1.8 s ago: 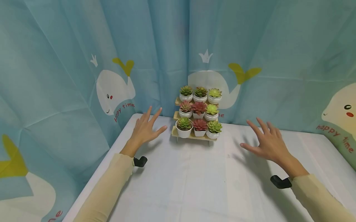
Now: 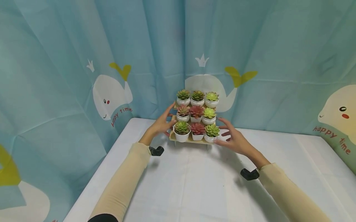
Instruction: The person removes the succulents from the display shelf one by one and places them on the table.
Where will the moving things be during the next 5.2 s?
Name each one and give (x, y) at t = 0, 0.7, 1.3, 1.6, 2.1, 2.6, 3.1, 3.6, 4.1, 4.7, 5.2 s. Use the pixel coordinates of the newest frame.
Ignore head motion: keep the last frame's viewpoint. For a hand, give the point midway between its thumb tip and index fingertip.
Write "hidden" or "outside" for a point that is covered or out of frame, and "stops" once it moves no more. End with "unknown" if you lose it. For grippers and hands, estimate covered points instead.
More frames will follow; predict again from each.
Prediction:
green succulent in small ribbed white pot: (211, 133) (211, 133) (211, 134) (211, 134) (214, 131) (220, 129) (231, 126) (239, 127) (239, 130) stops
right hand: (217, 129) (213, 132) (212, 134) (212, 134) (215, 131) (220, 130) (232, 127) (239, 127) (240, 129) stops

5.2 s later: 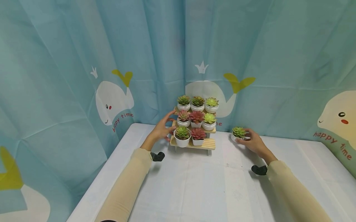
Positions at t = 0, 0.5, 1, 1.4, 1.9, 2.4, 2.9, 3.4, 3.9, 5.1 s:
right hand: (239, 135) (239, 135) (240, 134) (242, 133) (248, 131) (245, 132) (235, 133) (219, 135) (207, 137) (200, 137)

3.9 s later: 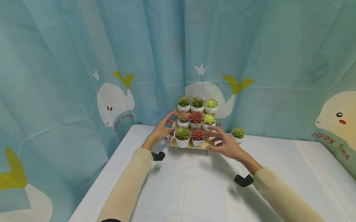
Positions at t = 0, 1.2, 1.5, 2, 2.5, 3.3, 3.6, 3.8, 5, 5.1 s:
red succulent in square white pot: (198, 137) (199, 138) (198, 138) (198, 138) (198, 138) (199, 138) (199, 138) (199, 138) (206, 139) (209, 139)
right hand: (207, 138) (199, 138) (200, 138) (200, 138) (200, 138) (201, 138) (202, 138) (202, 138) (209, 139) (212, 139)

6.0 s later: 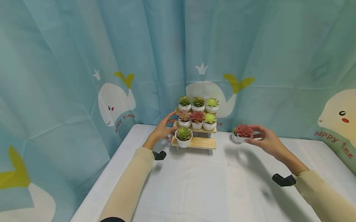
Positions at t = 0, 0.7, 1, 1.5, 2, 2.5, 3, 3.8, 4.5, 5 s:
red succulent in square white pot: (244, 133) (257, 133) (258, 134) (258, 137) stops
right hand: (247, 134) (260, 133) (262, 134) (260, 137) (259, 137) (259, 137) (259, 137) (267, 141) (269, 137) (265, 135)

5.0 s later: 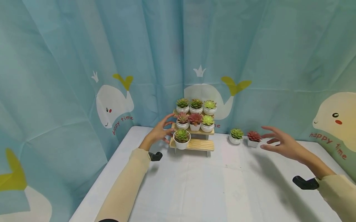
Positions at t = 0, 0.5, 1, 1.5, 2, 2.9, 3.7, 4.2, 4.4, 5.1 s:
right hand: (262, 137) (253, 135) (242, 134) (231, 134) (217, 136) (196, 141) (184, 139) stops

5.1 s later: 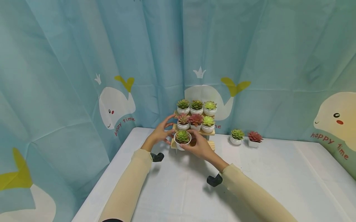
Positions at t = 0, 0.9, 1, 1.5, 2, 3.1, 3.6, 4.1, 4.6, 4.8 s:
green succulent in wide round white pot: (183, 140) (184, 142) (184, 143) (195, 148) (217, 146) (266, 136) (276, 136) (274, 137) (273, 140) (273, 141)
right hand: (183, 138) (184, 141) (185, 142) (196, 147) (218, 145) (269, 135) (278, 134) (278, 136) (279, 138) (279, 139)

